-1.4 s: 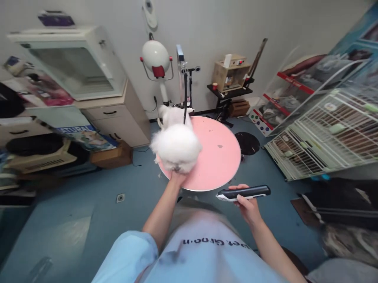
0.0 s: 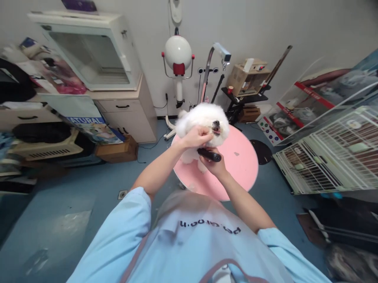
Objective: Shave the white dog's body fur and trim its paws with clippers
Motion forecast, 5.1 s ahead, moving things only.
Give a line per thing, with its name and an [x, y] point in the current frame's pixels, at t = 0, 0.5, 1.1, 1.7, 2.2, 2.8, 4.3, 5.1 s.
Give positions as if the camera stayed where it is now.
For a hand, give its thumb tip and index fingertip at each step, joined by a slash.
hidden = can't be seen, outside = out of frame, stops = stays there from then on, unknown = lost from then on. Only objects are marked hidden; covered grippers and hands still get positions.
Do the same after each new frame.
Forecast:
black and white hair clippers: [210, 155] [216, 161] [194, 158] [201, 156] [193, 167] [222, 164] [198, 171] [188, 173]
fluffy white dog: [199, 127] [201, 123] [197, 120] [193, 117] [192, 121] [196, 125] [191, 123] [189, 127]
left hand: [211, 136]/[204, 141] [219, 137]/[212, 140] [215, 138]/[208, 140] [209, 139]/[201, 141] [204, 138]/[195, 140] [204, 141]/[196, 148] [202, 140]/[194, 145] [204, 144]/[194, 147]
right hand: [202, 157]/[206, 151] [201, 158]/[208, 151] [190, 158]/[194, 152] [190, 154]/[196, 151] [190, 166]/[194, 161] [206, 165]/[211, 158] [193, 171]/[193, 167] [186, 171]/[187, 165]

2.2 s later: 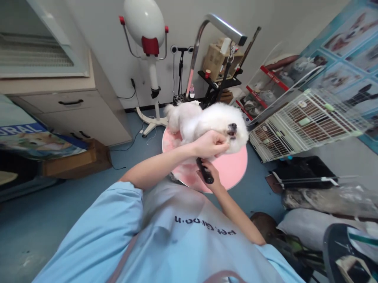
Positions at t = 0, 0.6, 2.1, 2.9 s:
black and white hair clippers: [205, 171] [238, 165] [205, 172] [198, 177]
fluffy white dog: [207, 126] [215, 132] [210, 130] [207, 135]
left hand: [226, 145]/[217, 149] [227, 149]/[218, 158] [224, 148]/[216, 155] [229, 153]/[218, 158]
right hand: [201, 171]/[204, 165] [220, 168]/[225, 160] [199, 173]/[199, 169] [195, 176]/[195, 169]

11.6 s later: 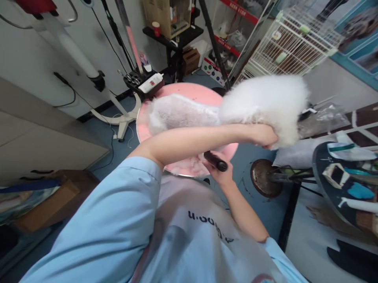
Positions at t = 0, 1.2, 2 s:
black and white hair clippers: [216, 161] [246, 158] [243, 159]
fluffy white dog: [227, 112] [238, 113] hidden
right hand: [206, 159]/[214, 151] [231, 160]/[238, 154] [237, 160]/[238, 156]

